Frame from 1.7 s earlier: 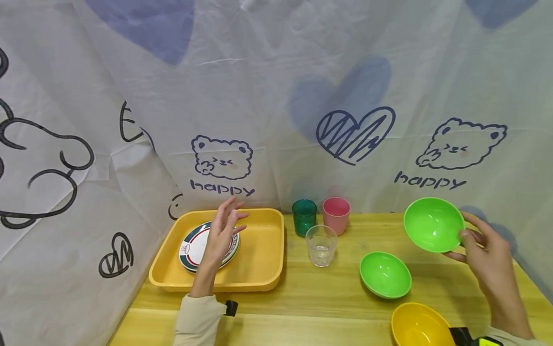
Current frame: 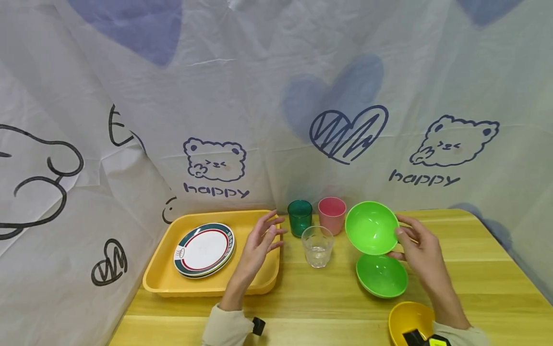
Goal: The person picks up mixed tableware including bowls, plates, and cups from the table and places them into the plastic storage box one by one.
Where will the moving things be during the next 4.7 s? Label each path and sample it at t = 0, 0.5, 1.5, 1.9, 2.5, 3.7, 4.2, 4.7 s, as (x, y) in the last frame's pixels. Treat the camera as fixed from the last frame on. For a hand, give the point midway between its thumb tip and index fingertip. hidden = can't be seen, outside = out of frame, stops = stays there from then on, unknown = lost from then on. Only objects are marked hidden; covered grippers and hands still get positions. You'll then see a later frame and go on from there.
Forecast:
green plastic bowl: (372, 228) (349, 237) (322, 255) (320, 259) (286, 243) (251, 232) stops
left hand: (275, 216) (286, 221) (304, 233) (305, 235) (279, 224) (246, 218) (246, 225) (246, 226)
right hand: (388, 219) (364, 225) (337, 237) (337, 238) (355, 247) (406, 298) (409, 303) (412, 304)

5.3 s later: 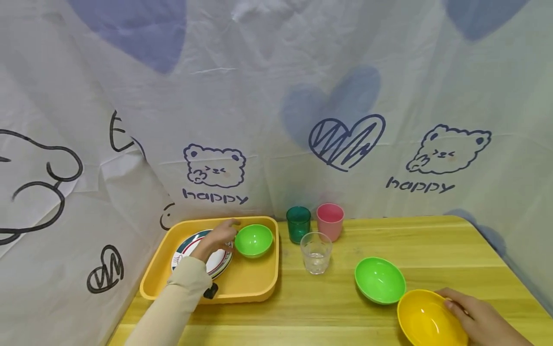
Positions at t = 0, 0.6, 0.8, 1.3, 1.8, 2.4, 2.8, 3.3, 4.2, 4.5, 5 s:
yellow plastic bowl: (431, 321) (432, 301) (426, 287) (406, 259) (388, 242) (371, 233) (358, 233) (341, 239) (326, 247) (325, 248) (300, 235)
left hand: (239, 227) (238, 223) (238, 221) (249, 217) (267, 219) (280, 220) (287, 221) (303, 226) (306, 229) (305, 229) (283, 219)
right hand: (425, 292) (428, 268) (423, 259) (409, 238) (396, 225) (385, 220) (373, 221) (354, 226) (337, 232) (337, 232) (347, 231)

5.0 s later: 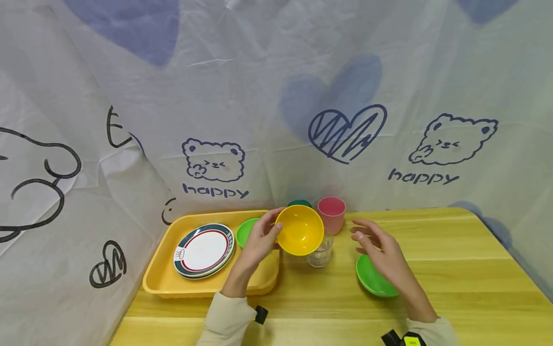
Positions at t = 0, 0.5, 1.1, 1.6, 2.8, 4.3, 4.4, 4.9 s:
yellow plastic bowl: (299, 230) (262, 217) (260, 224) stops
green plastic bowl: (376, 279) (376, 279) (376, 279) (391, 273) (398, 262) (398, 221) (395, 221) (379, 222)
left hand: (283, 214) (248, 203) (244, 211) (244, 215) (241, 213) (255, 211) (257, 210) (270, 214)
right hand: (348, 225) (371, 230) (373, 247) (377, 248) (390, 240) (407, 217) (406, 217) (396, 219)

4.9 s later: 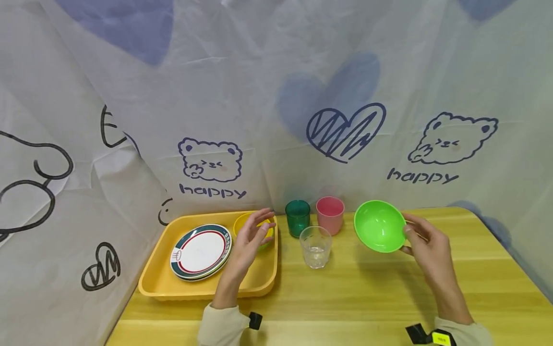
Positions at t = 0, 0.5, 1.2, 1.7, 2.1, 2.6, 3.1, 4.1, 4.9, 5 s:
green plastic bowl: (380, 226) (369, 228) (347, 238) (334, 246) (327, 250) (324, 250) (310, 244) (258, 225) stops
left hand: (268, 215) (284, 219) (296, 226) (306, 230) (306, 230) (303, 230) (289, 226) (242, 210) (240, 215) (240, 216)
right hand: (395, 219) (384, 218) (362, 225) (348, 230) (341, 233) (337, 234) (334, 232) (323, 241) (315, 240) (315, 240)

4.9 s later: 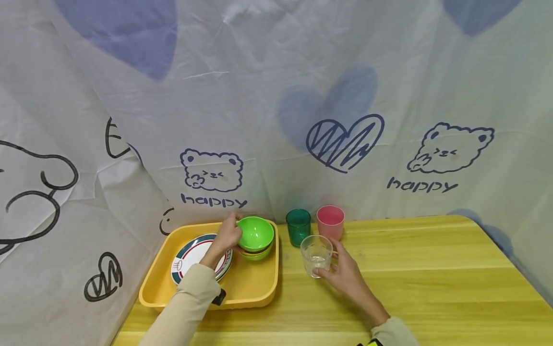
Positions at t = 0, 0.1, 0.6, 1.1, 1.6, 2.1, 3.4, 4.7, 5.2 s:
clear cup: (316, 256) (317, 256) (315, 256) (318, 255) (338, 241) (345, 239) (340, 241) (321, 254) (302, 248)
left hand: (241, 224) (241, 225) (241, 230) (241, 221) (248, 217) (268, 221) (308, 235) (312, 241) (295, 239)
right hand: (316, 249) (316, 249) (313, 248) (319, 246) (336, 233) (343, 229) (342, 231) (321, 242) (315, 240)

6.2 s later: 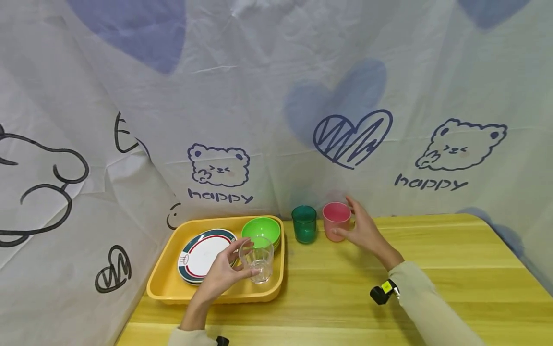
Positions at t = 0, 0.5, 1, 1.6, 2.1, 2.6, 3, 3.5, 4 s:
clear cup: (257, 260) (256, 265) (255, 270) (254, 272) (257, 277) stops
pink cup: (336, 221) (336, 222) (338, 222) (344, 223) (334, 222) (319, 226) (313, 231) (303, 239) (296, 248)
left hand: (254, 250) (254, 256) (254, 261) (250, 259) (245, 248) (254, 238) (269, 233) (284, 230) (286, 234)
right hand: (334, 210) (334, 214) (336, 215) (342, 215) (333, 214) (319, 219) (313, 223) (307, 230) (300, 237)

